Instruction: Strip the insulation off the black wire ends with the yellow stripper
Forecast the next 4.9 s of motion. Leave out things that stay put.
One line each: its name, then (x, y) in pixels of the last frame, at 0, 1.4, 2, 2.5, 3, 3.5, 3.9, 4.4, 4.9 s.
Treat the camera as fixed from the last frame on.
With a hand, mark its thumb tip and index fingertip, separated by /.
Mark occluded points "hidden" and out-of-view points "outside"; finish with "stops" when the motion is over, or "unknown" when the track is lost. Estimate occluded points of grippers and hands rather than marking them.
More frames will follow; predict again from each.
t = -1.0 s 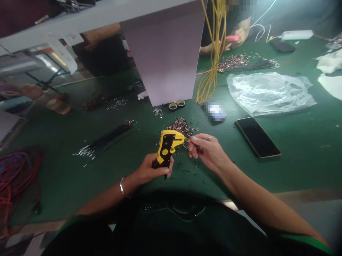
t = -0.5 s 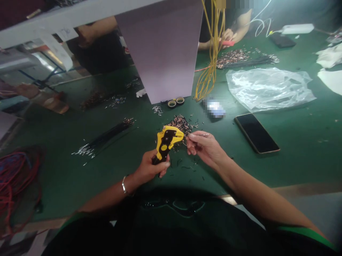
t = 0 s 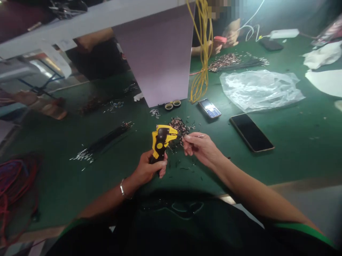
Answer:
yellow and black wire stripper: (160, 144) (162, 141) (162, 142) (166, 146) (167, 146) (166, 146) (169, 148) stops
thin black wire: (191, 137) (195, 141) (201, 139) (204, 140) (204, 142) (197, 156) (192, 160) stops
left hand: (170, 163)/(167, 158) (169, 160)/(168, 153) (167, 166)/(173, 149) (169, 172)/(176, 152) (168, 173)/(177, 154) (168, 173)/(177, 155) (171, 175)/(178, 165) (174, 174)/(177, 164) (176, 172)/(176, 165)
right hand: (187, 137)/(187, 141) (185, 144)/(188, 148) (190, 136)/(192, 143) (192, 137)/(192, 143) (193, 140)/(191, 146) (186, 150)/(184, 155) (182, 155)/(179, 158) (181, 156)/(179, 161) (181, 156)/(179, 164)

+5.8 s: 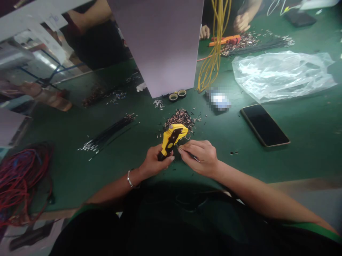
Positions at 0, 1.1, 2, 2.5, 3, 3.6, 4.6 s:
yellow and black wire stripper: (170, 142) (151, 128) (156, 140) (165, 144) (165, 146) stops
thin black wire: (191, 154) (201, 130) (200, 132) (194, 134) stops
left hand: (175, 158)/(170, 157) (157, 149)/(162, 137) (152, 165)/(166, 145) (158, 172)/(176, 152) (156, 176)/(175, 156) (157, 175)/(174, 158) (164, 171)/(168, 164)
right hand: (180, 149)/(178, 155) (196, 130)/(192, 134) (191, 131)/(192, 135) (187, 134)/(188, 137) (185, 137)/(189, 141) (183, 137)/(188, 142) (185, 136)/(187, 139)

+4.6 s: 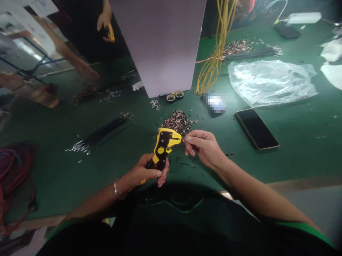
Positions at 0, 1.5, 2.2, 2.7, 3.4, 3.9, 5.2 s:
yellow and black wire stripper: (162, 149) (150, 138) (158, 138) (157, 134) (162, 142) (161, 143) (166, 148)
thin black wire: (192, 137) (193, 135) (186, 153) (192, 142) (201, 139) (195, 144) (187, 153)
left hand: (164, 175)/(167, 167) (161, 162)/(162, 155) (166, 161)/(164, 151) (165, 158)/(164, 146) (165, 170)/(172, 149) (164, 172)/(173, 149) (170, 173)/(172, 161)
right hand: (185, 139)/(188, 142) (187, 134)/(188, 138) (172, 158)/(178, 162) (183, 143)/(185, 147) (188, 137)/(189, 143) (183, 143)/(185, 150) (178, 150)/(177, 160)

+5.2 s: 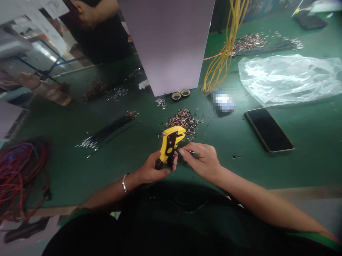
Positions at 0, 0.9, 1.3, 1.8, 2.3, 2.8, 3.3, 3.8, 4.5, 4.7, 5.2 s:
thin black wire: (191, 153) (191, 153) (189, 153) (200, 138) (199, 138) (197, 138) (196, 140) (196, 140) (196, 139) stops
left hand: (174, 172)/(176, 160) (175, 165)/(172, 161) (174, 162)/(170, 160) (169, 170)/(172, 158) (166, 177)/(175, 165) (165, 178)/(175, 166) (166, 177)/(174, 167) (169, 174)/(171, 168) (170, 169)/(168, 166) (171, 168)/(168, 164) (168, 174)/(174, 162)
right hand: (181, 149)/(181, 159) (180, 150)/(182, 160) (181, 151)/(181, 159) (191, 136)/(190, 144) (193, 135)/(191, 147) (191, 136)/(190, 148) (189, 138)/(188, 149) (187, 138)/(187, 148) (188, 138)/(189, 145) (187, 138)/(188, 144) (189, 136)/(190, 142)

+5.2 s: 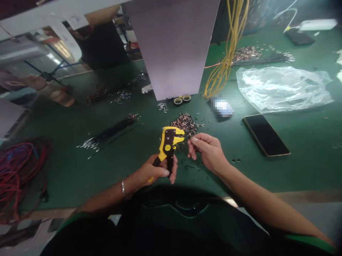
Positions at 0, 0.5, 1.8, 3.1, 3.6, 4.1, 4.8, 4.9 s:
yellow and black wire stripper: (168, 147) (164, 145) (162, 154) (167, 143) (167, 139) (170, 142) stops
left hand: (169, 175)/(175, 164) (167, 164)/(175, 155) (168, 174)/(174, 160) (180, 157)/(181, 150) (181, 147)/(181, 150) (180, 139)/(177, 150) (177, 139)/(172, 130) (177, 139)/(172, 130)
right hand: (190, 138)/(190, 144) (192, 135)/(193, 140) (185, 145)/(187, 147) (186, 140)/(184, 143) (179, 143)/(180, 148) (172, 146)/(173, 152) stops

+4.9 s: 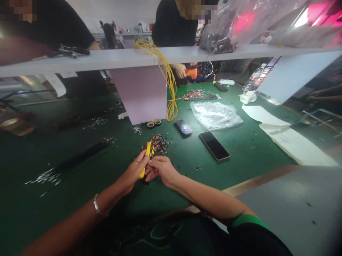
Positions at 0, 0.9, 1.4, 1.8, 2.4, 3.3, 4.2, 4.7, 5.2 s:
yellow and black wire stripper: (147, 158) (147, 158) (153, 161) (158, 158) (154, 151) (159, 148) (165, 137) (168, 134) hidden
thin black wire: hidden hidden hidden hidden hidden hidden (150, 162) (145, 162) (135, 145)
left hand: (151, 155)/(148, 149) (147, 155)/(147, 153) (149, 157)/(150, 154) (147, 157)/(151, 155) (139, 153)/(149, 146) (146, 155)/(151, 153) (150, 165)/(152, 163) (146, 158)/(146, 161) (133, 146)/(133, 147)
right hand: (146, 161)/(148, 167) (152, 159)/(149, 163) (152, 160)/(152, 165) (150, 173)/(155, 169) (159, 171)/(156, 162) (155, 173)/(154, 160) (160, 161)/(154, 150) (166, 157)/(159, 146) unknown

